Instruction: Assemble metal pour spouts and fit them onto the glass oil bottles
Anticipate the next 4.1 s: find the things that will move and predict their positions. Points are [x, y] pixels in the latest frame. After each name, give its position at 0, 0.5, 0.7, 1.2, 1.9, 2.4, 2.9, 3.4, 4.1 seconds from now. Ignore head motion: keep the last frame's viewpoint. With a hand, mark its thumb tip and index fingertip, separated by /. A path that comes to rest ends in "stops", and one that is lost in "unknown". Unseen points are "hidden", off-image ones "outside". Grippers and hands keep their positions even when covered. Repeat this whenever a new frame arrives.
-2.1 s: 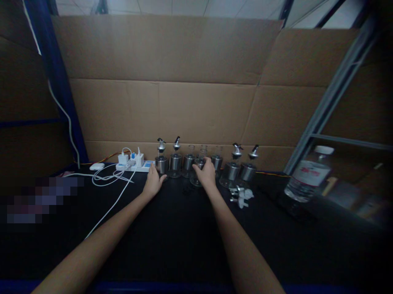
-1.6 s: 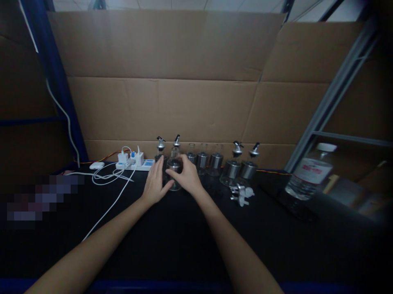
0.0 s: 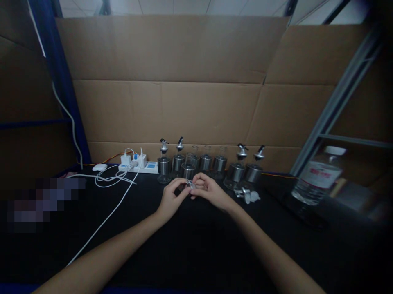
metal pour spout: [190, 185] [185, 185] [185, 186] [187, 189] [188, 189] [188, 190] [189, 192] [191, 194] [192, 197]
left hand: [189, 187]/[191, 184] [186, 184]/[185, 181] [186, 184]/[185, 182] [190, 189]/[191, 185] [191, 190]/[191, 186] [190, 191]/[190, 187] [192, 193]/[194, 190] [194, 195]/[199, 192] [194, 198]/[198, 197]
right hand: [191, 191]/[193, 184] [211, 180]/[208, 177] [204, 186]/[201, 185] [204, 187]/[201, 189] [205, 191]/[202, 191] [198, 188]/[195, 186] [195, 194]/[196, 191] [195, 196]/[197, 191] [196, 197]/[200, 196]

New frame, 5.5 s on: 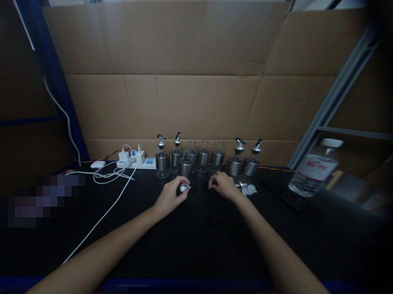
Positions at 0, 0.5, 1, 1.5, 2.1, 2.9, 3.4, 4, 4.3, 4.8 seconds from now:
small black spout lever: hidden [195, 177] [191, 183] [190, 183] [188, 185] [186, 181] [187, 184] hidden hidden hidden
left hand: [187, 190]/[190, 183] [185, 186]/[188, 181] [188, 189]/[188, 180] [187, 188]/[183, 178] [185, 186]/[185, 178] [185, 182]/[185, 175] [186, 184]/[187, 177] stops
right hand: [212, 185]/[211, 186] [199, 178]/[198, 176] [194, 178]/[194, 177] [193, 178]/[194, 178] [190, 181]/[192, 181] [189, 188]/[183, 177] [188, 191]/[183, 180] [186, 193]/[182, 185] [185, 192]/[179, 181] [186, 191]/[182, 180]

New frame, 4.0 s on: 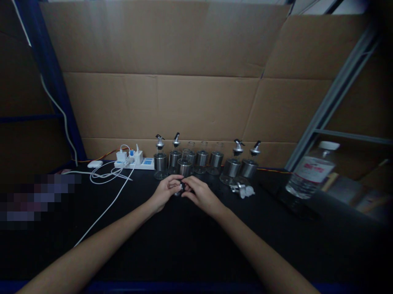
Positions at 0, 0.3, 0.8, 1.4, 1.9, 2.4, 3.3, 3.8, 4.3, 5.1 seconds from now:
left hand: [183, 187]/[184, 177] [183, 188]/[184, 179] [184, 186]/[184, 178] [184, 185]/[186, 180] [183, 183]/[187, 186] [183, 184]/[185, 188] stops

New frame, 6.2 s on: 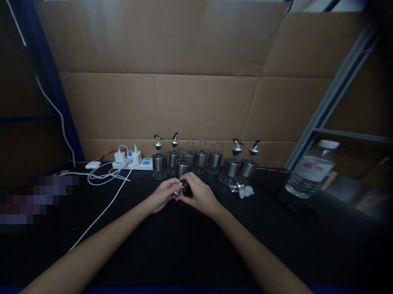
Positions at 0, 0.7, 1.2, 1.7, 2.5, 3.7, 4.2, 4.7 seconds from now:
glass oil bottle with steel sleeve: [183, 168] [183, 168] [183, 168] [180, 173] [177, 180] [175, 174] stops
metal pour spout: [179, 189] [180, 187] [195, 172] [187, 175] [192, 146] [197, 175] [193, 181] [193, 186]
left hand: [182, 184]/[183, 187] [181, 181]/[186, 183] [176, 177]/[175, 169] unknown
right hand: [180, 197]/[179, 182] [183, 193]/[180, 179] [192, 178]/[197, 165] [188, 179]/[192, 168] [194, 155]/[193, 137] [196, 184]/[200, 168] [195, 187]/[194, 178] [195, 186]/[194, 183]

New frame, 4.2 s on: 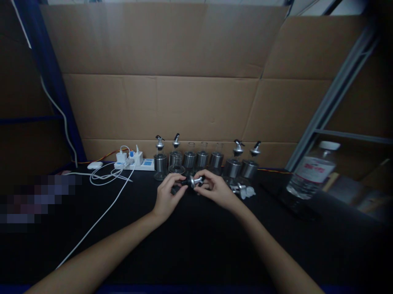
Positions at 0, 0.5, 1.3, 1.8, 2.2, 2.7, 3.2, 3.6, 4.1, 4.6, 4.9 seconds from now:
metal pour spout: [195, 181] [195, 186] [188, 186] [188, 188] [188, 188] [188, 187] [192, 182] [194, 182] [193, 186] [193, 182] [195, 182]
right hand: [196, 188]/[196, 179] [196, 187]/[196, 184] [195, 188]/[190, 191] [197, 194]/[187, 195] [195, 189]/[190, 193] [190, 187]/[191, 185] [194, 183]/[194, 176] [196, 183]/[196, 177] [194, 187]/[195, 182] [195, 182]/[194, 176] [197, 181]/[196, 175]

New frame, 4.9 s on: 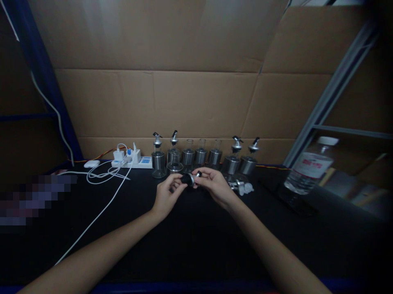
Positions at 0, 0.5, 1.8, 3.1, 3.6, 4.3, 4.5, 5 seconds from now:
glass oil bottle with steel sleeve: [175, 171] [175, 171] [174, 173] [175, 174] [176, 166] [177, 165] [177, 165] [185, 164]
glass oil bottle with steel sleeve: [187, 157] [187, 157] [187, 157] [187, 157] [187, 157] [187, 158] [193, 156] [201, 170]
metal pour spout: [193, 180] [192, 180] [175, 147] [176, 150] [178, 147] [179, 143] [179, 143] [189, 142]
black ribbed spout stopper: [186, 180] [185, 181] [175, 155] [176, 158] hidden hidden hidden hidden
left hand: [185, 185]/[183, 178] [186, 186]/[180, 181] [181, 178]/[173, 166] [182, 179]/[172, 163] [180, 190]/[189, 185] [176, 182]/[180, 181] [177, 183]/[179, 183] [182, 186]/[184, 172]
right hand: [195, 178]/[194, 173] [194, 179]/[192, 171] [177, 147]/[172, 142] [177, 150]/[172, 144] [177, 143]/[172, 138] [187, 146]/[188, 141] [196, 139]/[197, 137] [199, 140]/[201, 138]

